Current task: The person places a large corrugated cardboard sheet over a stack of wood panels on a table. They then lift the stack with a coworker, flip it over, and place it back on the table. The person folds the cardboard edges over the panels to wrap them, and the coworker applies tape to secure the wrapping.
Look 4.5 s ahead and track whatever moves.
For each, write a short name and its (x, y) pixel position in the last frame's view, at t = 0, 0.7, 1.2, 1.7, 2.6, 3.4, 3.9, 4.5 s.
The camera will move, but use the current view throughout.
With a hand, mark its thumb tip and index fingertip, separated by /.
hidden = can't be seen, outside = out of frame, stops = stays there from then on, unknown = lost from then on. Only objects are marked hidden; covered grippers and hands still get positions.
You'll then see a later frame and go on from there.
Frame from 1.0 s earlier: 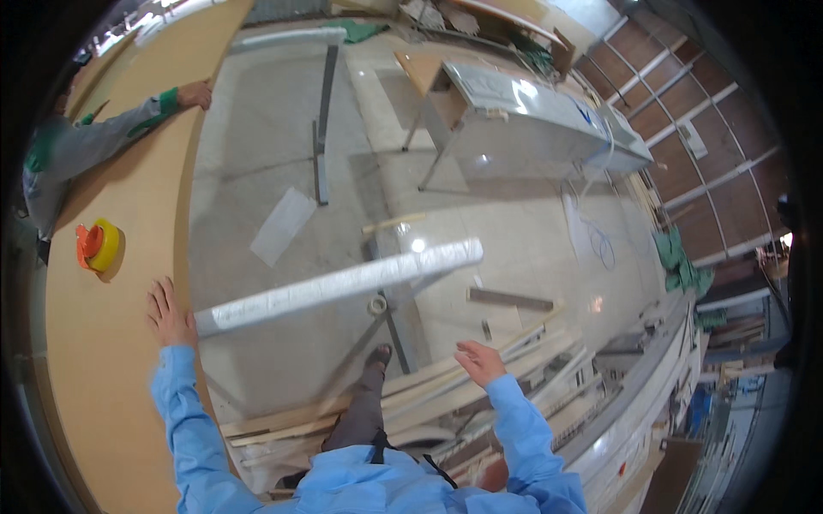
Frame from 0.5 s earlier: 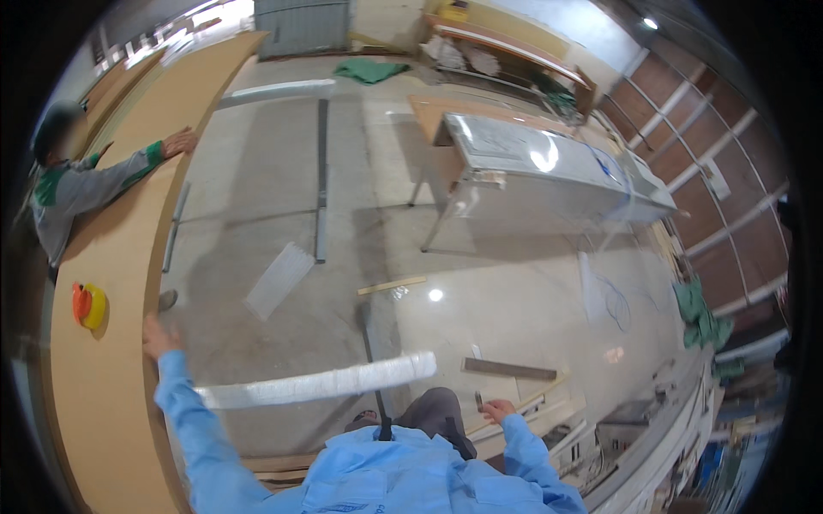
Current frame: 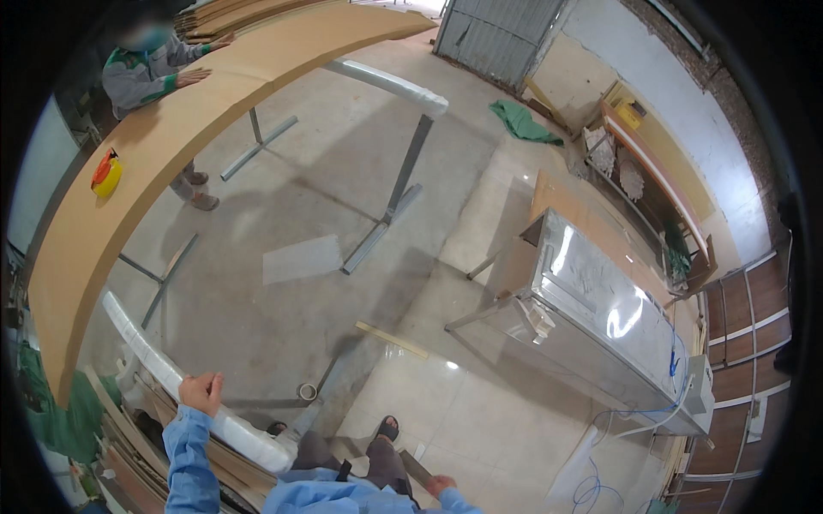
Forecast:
left hand: (219, 379)/(217, 382) (182, 259)/(179, 269) (105, 297)/(110, 293) (152, 207)/(159, 209) (162, 189)/(149, 183) (155, 226)/(131, 201) (171, 199)/(145, 179) (170, 197)/(143, 179)
right hand: (425, 479)/(427, 480) (343, 294)/(341, 290) (333, 116)/(331, 143) (211, 182)/(207, 194) (203, 176)/(180, 153) (164, 155)/(162, 154) stops

